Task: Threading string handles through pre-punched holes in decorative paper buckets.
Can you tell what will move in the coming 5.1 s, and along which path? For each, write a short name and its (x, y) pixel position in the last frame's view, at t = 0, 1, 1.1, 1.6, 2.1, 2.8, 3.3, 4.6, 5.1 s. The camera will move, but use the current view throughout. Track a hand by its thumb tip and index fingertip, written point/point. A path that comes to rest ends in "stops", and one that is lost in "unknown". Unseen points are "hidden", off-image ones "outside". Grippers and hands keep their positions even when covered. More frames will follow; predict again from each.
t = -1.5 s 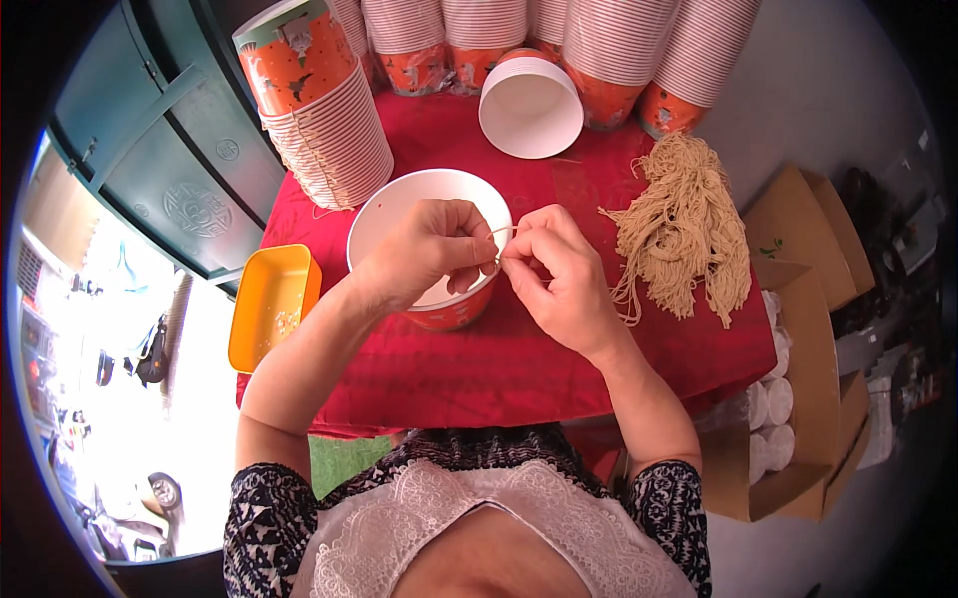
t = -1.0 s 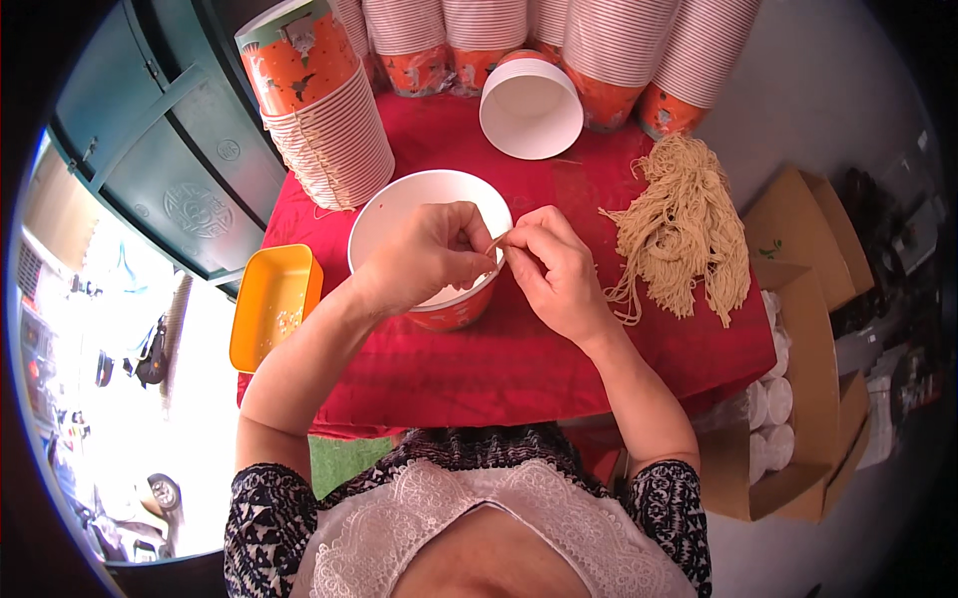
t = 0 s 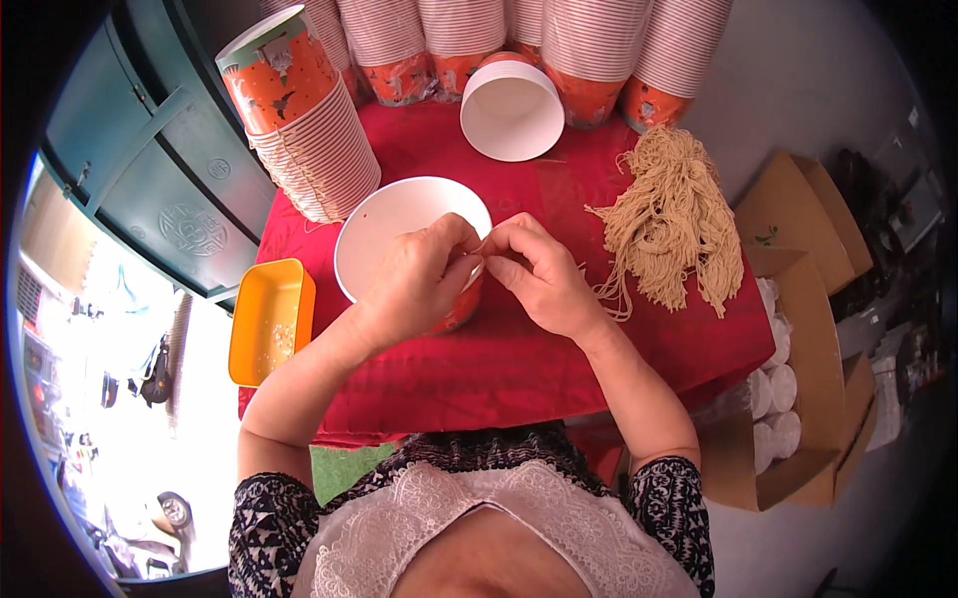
orange paper bucket with white interior: (413, 251) (414, 251) (414, 251) (414, 251) (417, 249) (416, 249) (416, 250) (422, 252) (441, 262)
beige string: (482, 251) (495, 246) (494, 253) (495, 256) (485, 266) (481, 261) (479, 263) (533, 270) (582, 233)
left hand: (475, 260)/(466, 246) (465, 257)/(462, 255) (464, 251)/(460, 254) (455, 244)/(450, 247) (463, 278)/(458, 268) (468, 265)/(466, 268) (464, 258)/(464, 252) (428, 266)/(431, 265) (352, 263)/(371, 252)
right hand: (489, 260)/(483, 251) (495, 271)/(499, 266) (498, 274)/(501, 272) (505, 281)/(504, 282) (489, 259)/(495, 257) (485, 269)/(486, 262) (486, 267)/(482, 270) (553, 251)/(553, 243) (627, 223)/(611, 213)

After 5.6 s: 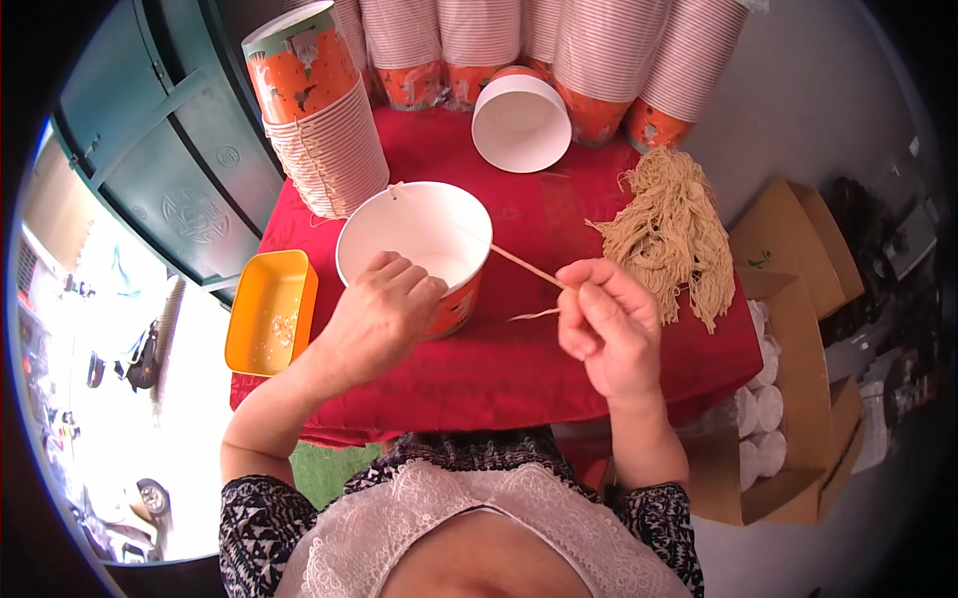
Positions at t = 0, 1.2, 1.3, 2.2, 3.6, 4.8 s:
beige string: (527, 268) (498, 280) (493, 277) (482, 291) (503, 280) (496, 276)
left hand: (434, 307)/(433, 296) (483, 375)/(477, 366) (478, 381)/(470, 375) (444, 369)/(440, 368) (419, 300)/(422, 299) (460, 313)/(464, 308)
right hand: (589, 286)/(564, 275) (534, 319)/(532, 287) (493, 357)/(483, 330) (482, 344)/(484, 341) (503, 337)/(508, 338) (484, 322)/(494, 322)

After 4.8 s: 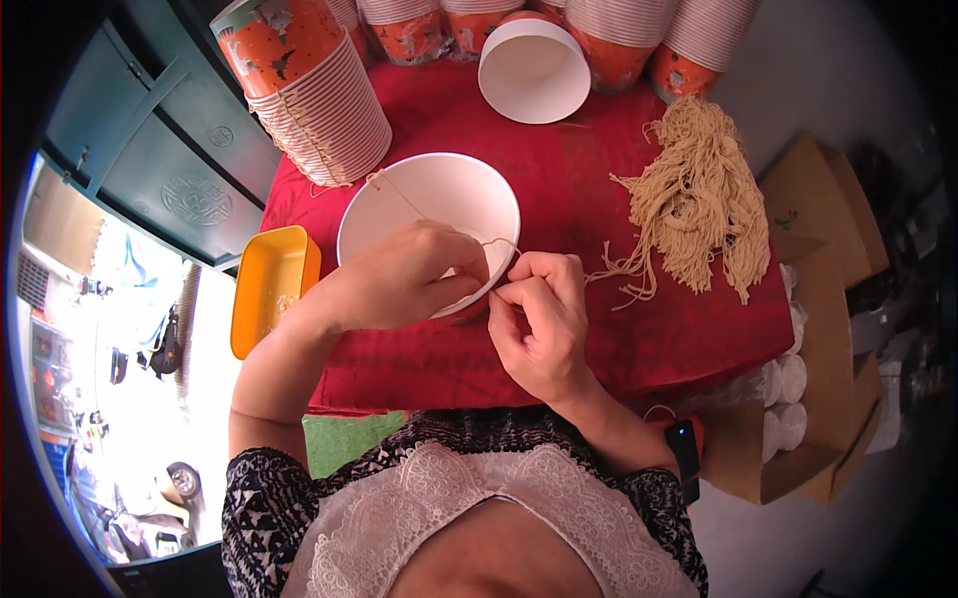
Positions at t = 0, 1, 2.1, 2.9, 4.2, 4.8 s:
beige string: (509, 244) (508, 237) (507, 241) (489, 256) (486, 261) (494, 261)
left hand: (469, 287)/(475, 280) (490, 284)/(474, 292) (492, 279)/(487, 288) (490, 262)/(485, 275) (489, 254)/(484, 267) (492, 259)/(492, 267)
right hand: (498, 295)/(508, 297) (504, 299)/(506, 293) (516, 239)/(514, 223) (495, 282)/(505, 265) (496, 276)/(501, 269) (505, 282)/(507, 278)

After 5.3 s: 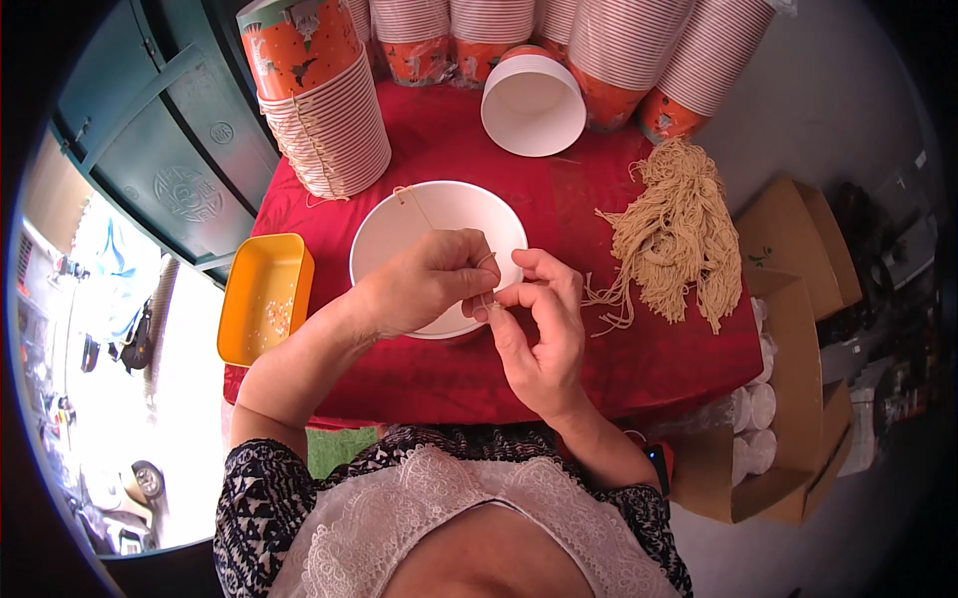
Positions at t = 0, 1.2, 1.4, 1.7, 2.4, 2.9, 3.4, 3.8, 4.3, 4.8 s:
beige string: (491, 287) (481, 276) (482, 276) (490, 277) (430, 229) (481, 305) (483, 310) (490, 298) (513, 276) (519, 287)
left hand: (494, 281)/(489, 290) (488, 313)/(489, 288) (488, 318)/(492, 293) (484, 312)/(488, 291) (485, 309)/(491, 291) (474, 294)/(473, 285) (460, 279)/(463, 274) (472, 289)/(474, 279) (480, 304)/(483, 295) (490, 311)/(490, 302)
right hand: (496, 304)/(505, 301) (493, 315)/(504, 312) (510, 304)/(515, 296) (508, 299)/(505, 285) (497, 305)/(498, 294) (504, 309)/(509, 308) (513, 323)/(517, 319) (496, 313)/(497, 291) (535, 289)/(511, 297) (524, 304)/(507, 304)

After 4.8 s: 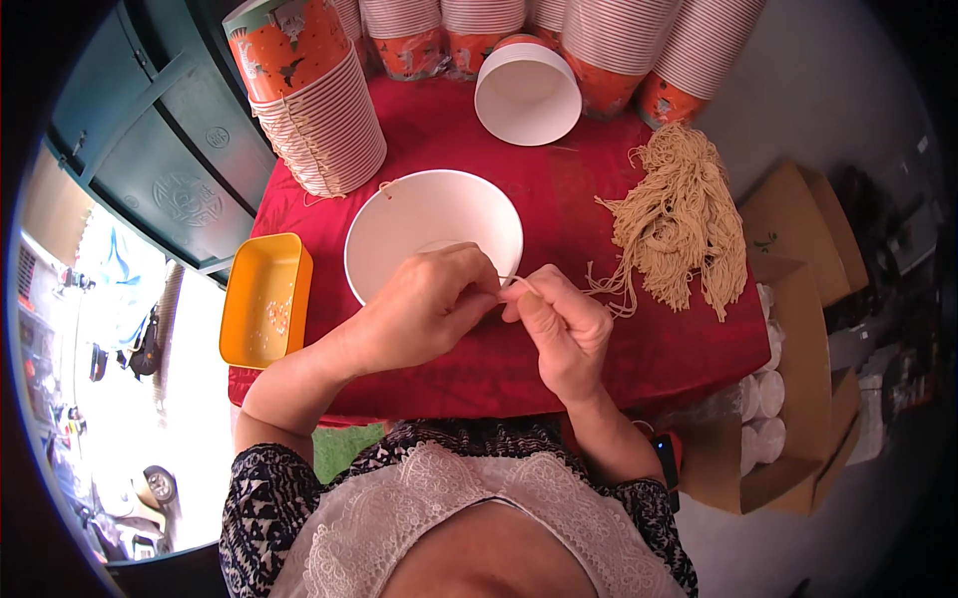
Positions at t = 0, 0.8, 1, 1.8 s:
left hand: (486, 303)/(486, 295) (475, 294)/(474, 291) (481, 313)/(472, 311) (476, 293)/(475, 285)
right hand: (519, 295)/(503, 296) (541, 281)/(523, 281) (533, 283)/(514, 285) (537, 286)/(516, 294)

